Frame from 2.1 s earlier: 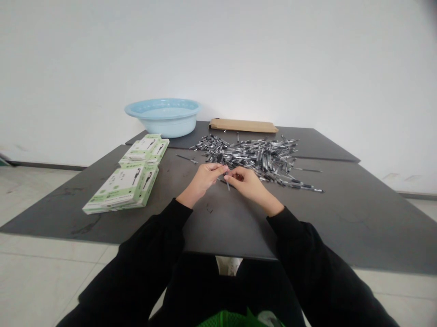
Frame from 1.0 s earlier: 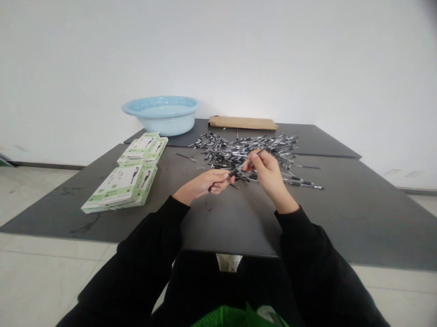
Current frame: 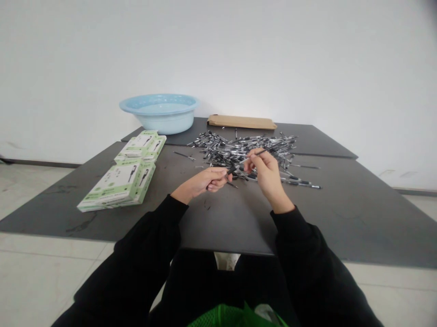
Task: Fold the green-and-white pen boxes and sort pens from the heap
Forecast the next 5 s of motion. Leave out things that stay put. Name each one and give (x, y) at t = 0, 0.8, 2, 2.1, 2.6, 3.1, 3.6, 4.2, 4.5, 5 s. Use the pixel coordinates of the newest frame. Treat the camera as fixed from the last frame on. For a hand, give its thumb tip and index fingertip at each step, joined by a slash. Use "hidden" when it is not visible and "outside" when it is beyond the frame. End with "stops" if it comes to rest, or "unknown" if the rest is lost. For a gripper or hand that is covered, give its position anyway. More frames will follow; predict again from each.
clear pen with black grip: (220, 178) (218, 176) (209, 175) (210, 175) (218, 177) (216, 171) (217, 171) (216, 166) (218, 173) (223, 178)
thin pen refill: (252, 158) (261, 164) (248, 180) (248, 180) (235, 185) (222, 185) (217, 187) (220, 182) (225, 182) (262, 161)
left hand: (229, 174)/(230, 181) (227, 172)/(228, 175) (218, 167)/(219, 170) (220, 167)/(221, 170) (235, 170)/(233, 175) (229, 167)/(224, 177) (228, 171)/(223, 180) (230, 163)/(226, 174) (230, 163)/(232, 171) (235, 177)/(238, 178)
right hand: (252, 152)/(251, 157) (250, 156)/(250, 164) (244, 183)/(254, 191) (243, 181)/(253, 189) (227, 179)/(239, 188) (239, 175)/(234, 174) (234, 178)/(232, 177) (222, 177)/(228, 188) (220, 179)/(232, 190) (269, 143)/(260, 160)

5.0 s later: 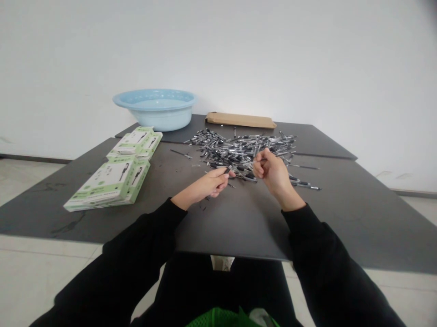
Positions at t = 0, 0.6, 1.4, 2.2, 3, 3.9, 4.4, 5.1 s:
clear pen with black grip: (220, 178) (223, 183) (224, 182) (222, 178) (224, 183) (225, 181) (223, 178) (201, 171)
thin pen refill: (261, 161) (253, 166) (257, 162) (257, 157) (250, 167) (251, 167) (237, 171) hidden
left hand: (233, 177)/(235, 178) (236, 183)/(237, 187) (236, 181)/(237, 187) (233, 179)/(236, 179) (236, 183)/(232, 193) (236, 181)/(228, 192) (235, 177)/(227, 189) (209, 158)/(213, 164)
right hand: (268, 142)/(259, 160) (257, 150)/(253, 165) (260, 151)/(259, 161) (264, 148)/(256, 161) (259, 152)/(252, 166) (245, 162)/(242, 176) (241, 165)/(237, 171) (238, 175)/(231, 174)

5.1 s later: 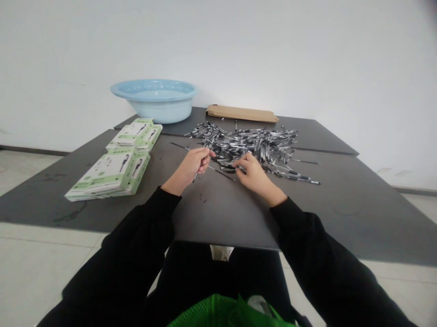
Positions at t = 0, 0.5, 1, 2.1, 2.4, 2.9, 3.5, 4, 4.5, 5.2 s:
clear pen with black grip: (201, 163) (202, 163) (206, 166) (213, 168) (215, 169) (217, 169) (219, 165) (217, 170) (219, 166) (219, 165)
left hand: (210, 151)/(214, 157) (209, 153)/(212, 157) (213, 158)/(216, 162) (223, 166)/(225, 173) (225, 168)/(226, 174) (227, 169)/(228, 175) (226, 169)/(227, 170) (225, 161)/(227, 173) (224, 155)/(222, 168) (226, 159)/(223, 163)
right hand: (238, 169)/(232, 167) (225, 167)/(221, 166) (224, 169)/(221, 169) (232, 160)/(231, 160) (230, 163)/(230, 163) (228, 165)/(228, 165) (229, 162)/(228, 161) (231, 155)/(233, 161) (232, 155)/(232, 158) (232, 154)/(233, 156)

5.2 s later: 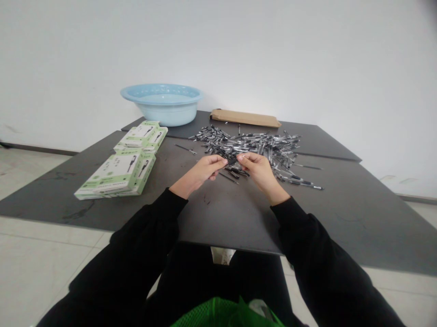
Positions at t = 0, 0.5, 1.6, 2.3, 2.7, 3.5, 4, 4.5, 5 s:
left hand: (230, 161)/(227, 166) (228, 157)/(228, 168) (230, 165)/(233, 175) (230, 167)/(230, 178) (234, 165)/(227, 176) (236, 167)/(229, 173) (233, 167)/(233, 176) (234, 164)/(233, 175) (236, 167)/(237, 170)
right hand: (237, 157)/(237, 159) (237, 158)/(237, 159) (239, 155)/(241, 161) (240, 154)/(241, 159) (243, 153)/(244, 160) (242, 153)/(245, 163) (243, 155)/(244, 162) (245, 154)/(243, 157) (243, 153)/(242, 157)

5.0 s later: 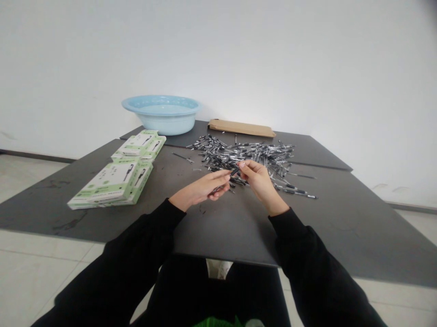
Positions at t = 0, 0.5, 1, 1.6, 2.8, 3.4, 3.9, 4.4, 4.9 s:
clear pen with black grip: (224, 183) (219, 185) (215, 180) (217, 182) (212, 178) (213, 177) (214, 178) (216, 178) (219, 182)
thin pen refill: hidden hidden hidden hidden hidden hidden hidden (244, 163) (251, 169)
left hand: (231, 176)/(233, 179) (230, 177)/(231, 184) (223, 171)/(226, 176) (227, 175)/(228, 181) (221, 172)/(222, 177) (220, 172)/(222, 176) (222, 174)/(223, 178) (228, 174)/(228, 179) (229, 179)/(227, 186)
right hand: (239, 164)/(238, 167) (247, 158)/(245, 163) (243, 168)/(243, 164) (237, 165)/(233, 168) (247, 193)/(237, 187) (243, 190)/(238, 191) (242, 193)/(238, 189) (245, 166)/(242, 166) (254, 159)/(252, 163)

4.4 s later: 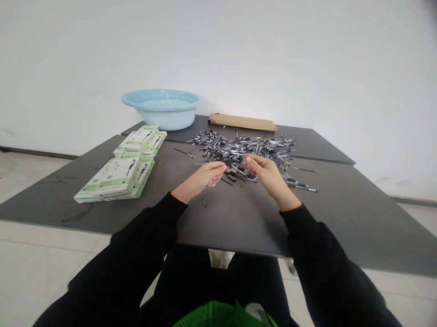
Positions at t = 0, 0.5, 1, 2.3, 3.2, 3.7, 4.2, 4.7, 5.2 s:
clear pen with black grip: (216, 173) (220, 176) (216, 179) (215, 183) (219, 188) (225, 190) (225, 195) (223, 193) (228, 186)
thin pen refill: (244, 157) (252, 163) (256, 175) (266, 198) (266, 199) (267, 199) (266, 199) (269, 200) (266, 177)
left hand: (229, 168)/(229, 173) (230, 173)/(228, 180) (227, 172)/(226, 179) (228, 176)/(227, 183) (229, 191)/(228, 191) (227, 196)/(225, 195) (230, 198)/(224, 195) (224, 195)/(221, 198) (236, 186)/(238, 188)
right hand: (246, 160)/(243, 161) (255, 153)/(253, 157) (259, 157)/(258, 163) (259, 194)/(257, 191) (261, 195)/(264, 198) (262, 194)/(261, 195) (256, 196)/(262, 198) (263, 196)/(267, 199) (265, 164)/(271, 176)

